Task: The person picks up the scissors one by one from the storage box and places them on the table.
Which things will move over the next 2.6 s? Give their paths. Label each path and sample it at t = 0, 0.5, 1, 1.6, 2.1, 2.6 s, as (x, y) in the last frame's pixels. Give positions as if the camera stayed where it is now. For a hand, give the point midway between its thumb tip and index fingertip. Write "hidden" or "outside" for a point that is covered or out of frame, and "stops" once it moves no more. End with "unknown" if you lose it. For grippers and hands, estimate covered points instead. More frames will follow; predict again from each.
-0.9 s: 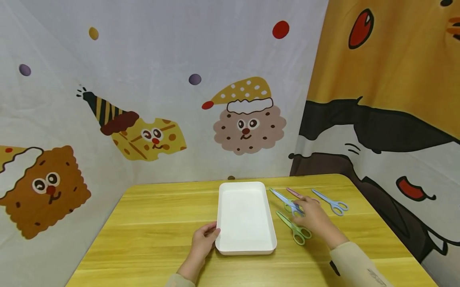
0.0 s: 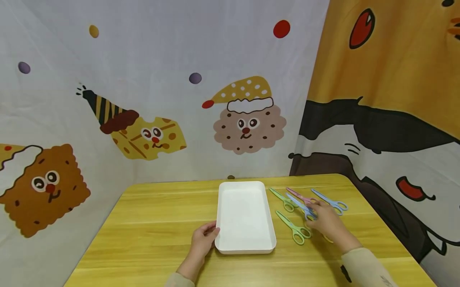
blue scissors: (303, 206) (313, 208) (327, 212) (339, 218) (342, 221) (344, 223)
right hand: (308, 214) (320, 217) (334, 220) (347, 226) (349, 230) (352, 232)

